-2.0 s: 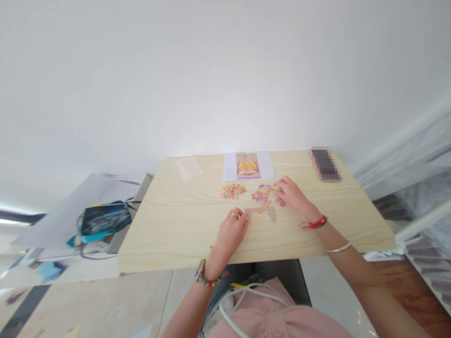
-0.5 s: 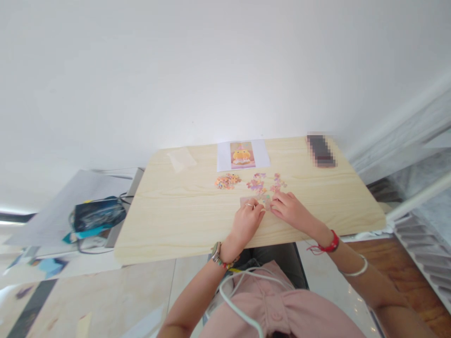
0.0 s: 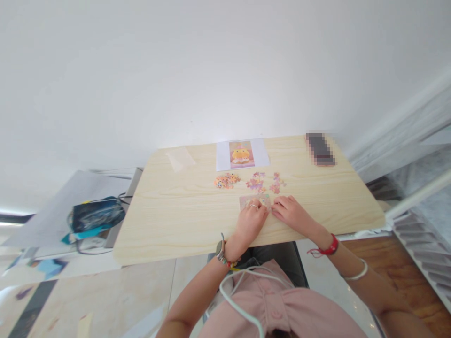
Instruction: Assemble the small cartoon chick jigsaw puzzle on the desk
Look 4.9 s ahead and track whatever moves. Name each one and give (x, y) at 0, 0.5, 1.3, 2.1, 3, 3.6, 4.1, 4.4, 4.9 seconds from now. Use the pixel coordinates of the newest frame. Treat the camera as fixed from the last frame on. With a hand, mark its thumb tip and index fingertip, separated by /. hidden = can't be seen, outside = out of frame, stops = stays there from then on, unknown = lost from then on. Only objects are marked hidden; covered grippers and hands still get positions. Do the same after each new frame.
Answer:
small pinkish puzzle piece: hidden (285, 183) (285, 183) (285, 189) (271, 209) (245, 212) stops
left hand: (265, 212)/(264, 214) (263, 212)/(264, 214) (258, 212)/(261, 210) (269, 207)/(267, 204) (264, 212)/(264, 210) (242, 216)/(243, 214) (241, 217)/(244, 218) (241, 213)/(242, 210) (238, 206)/(240, 202)
right hand: (273, 211)/(274, 213) (273, 211)/(272, 214) (288, 188)/(286, 185) (287, 188)/(285, 190) (274, 210)/(274, 211) (249, 213)/(250, 215) (251, 213)/(250, 217) (284, 191)/(281, 191) (280, 180)/(278, 181)

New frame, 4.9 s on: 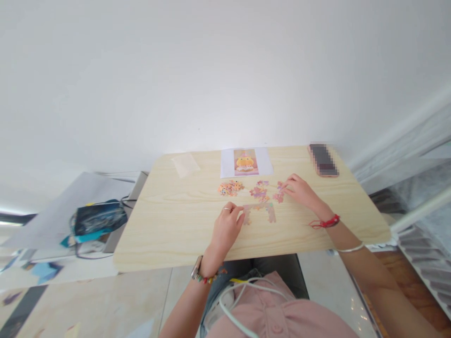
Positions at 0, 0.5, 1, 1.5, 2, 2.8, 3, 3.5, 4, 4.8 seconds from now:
small pink puzzle piece: (283, 188) (280, 197) (273, 221) (274, 223) stops
left hand: (242, 214)/(244, 210) (241, 216)/(244, 212) (262, 228)/(264, 222) (269, 227)/(269, 227) (269, 227)/(269, 228) (267, 227)/(268, 225) (249, 222)/(250, 213) (242, 223)/(245, 213) (241, 224)/(243, 212) (248, 198)/(251, 193)
right hand: (284, 189)/(282, 190) (281, 200)/(282, 202) (276, 223)/(278, 222) (276, 225)/(279, 225) (275, 224)/(278, 226) (288, 207)/(285, 208) (290, 191)/(284, 189) (281, 183)/(281, 184) (254, 194)/(254, 192) (258, 194)/(259, 192)

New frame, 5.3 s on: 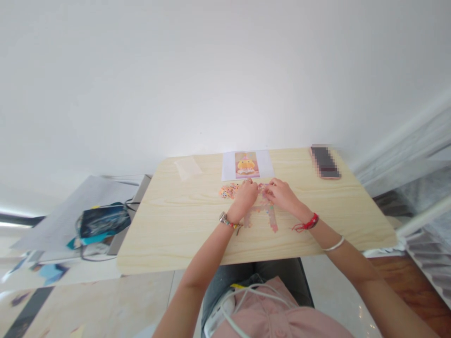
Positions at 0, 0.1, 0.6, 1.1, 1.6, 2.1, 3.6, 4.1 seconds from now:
small pink-purple puzzle piece: (255, 187) (255, 187) (255, 193) (250, 227) stops
left hand: (255, 189)/(255, 191) (255, 189)/(254, 190) (254, 193)/(252, 192) (246, 230)/(245, 229) (246, 231)/(245, 232) (246, 236)/(248, 234) (241, 224)/(241, 213) (249, 227)/(251, 217)
right hand: (265, 194)/(266, 194) (266, 194)/(267, 194) (262, 195)/(258, 191) (255, 230)/(254, 231) (252, 232)/(252, 233) (254, 233)/(252, 235) (281, 185)/(283, 186) (270, 218)/(270, 216)

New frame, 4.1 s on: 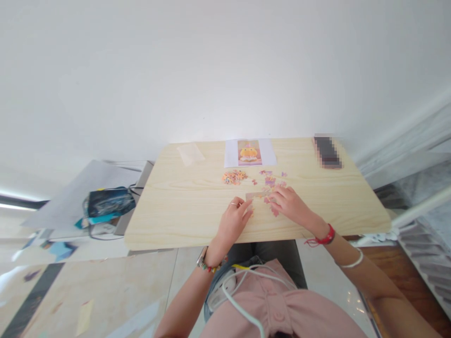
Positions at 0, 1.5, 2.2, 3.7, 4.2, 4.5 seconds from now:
small rose puzzle piece: hidden (275, 188) (275, 217) (276, 216) stops
left hand: (250, 211)/(252, 202) (242, 206)/(244, 199) (268, 224)/(271, 224) (270, 219)/(275, 215) (269, 213)/(274, 216) (268, 213)/(275, 214)
right hand: (271, 203)/(270, 202) (276, 191)/(277, 191) (278, 218)/(277, 217) (278, 219)/(277, 220) (279, 216)/(278, 217) (280, 216)/(279, 216)

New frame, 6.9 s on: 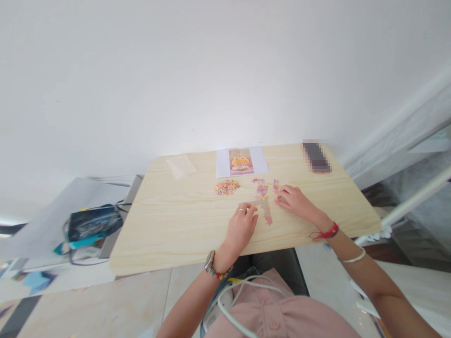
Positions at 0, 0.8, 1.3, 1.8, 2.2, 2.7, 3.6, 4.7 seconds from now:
small purple puzzle piece: hidden (276, 183) (276, 183) (246, 231) (246, 228) hidden hidden hidden
small pink-orange puzzle piece: hidden hidden hidden hidden hidden hidden (269, 185) (265, 219)
left hand: (255, 216)/(257, 211) (248, 214)/(250, 211) (236, 213)/(238, 209) (243, 236)/(246, 232) (244, 234)/(246, 230) (253, 219)/(255, 209) (241, 218)/(243, 211) (260, 225)/(260, 222)
right hand: (278, 202)/(278, 200) (276, 189)/(275, 189) (276, 188)/(277, 189) (247, 233)/(250, 232) (253, 234)/(250, 227) (280, 194)/(278, 193) (270, 187)/(271, 189) (268, 220)/(268, 221)

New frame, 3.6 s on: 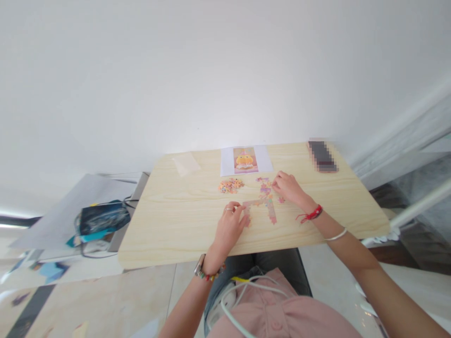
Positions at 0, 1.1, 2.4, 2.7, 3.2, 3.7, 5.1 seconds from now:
small pink-orange puzzle piece: (273, 184) (269, 218) (273, 226) (273, 226) (273, 226) (273, 226) hidden
small purple puzzle piece: hidden hidden hidden hidden (270, 184) (270, 194) (248, 228)
left hand: (245, 216)/(246, 209) (263, 224)/(264, 221) (269, 226)/(271, 222) (251, 214)/(254, 210) (241, 213)/(244, 209) (243, 211)/(246, 208) (244, 232)/(246, 229)
right hand: (274, 186)/(275, 188) (271, 219)/(272, 220) (280, 221)/(281, 223) (277, 190)/(274, 191) (268, 186)/(268, 188) (271, 194)/(272, 198) (251, 229)/(253, 228)

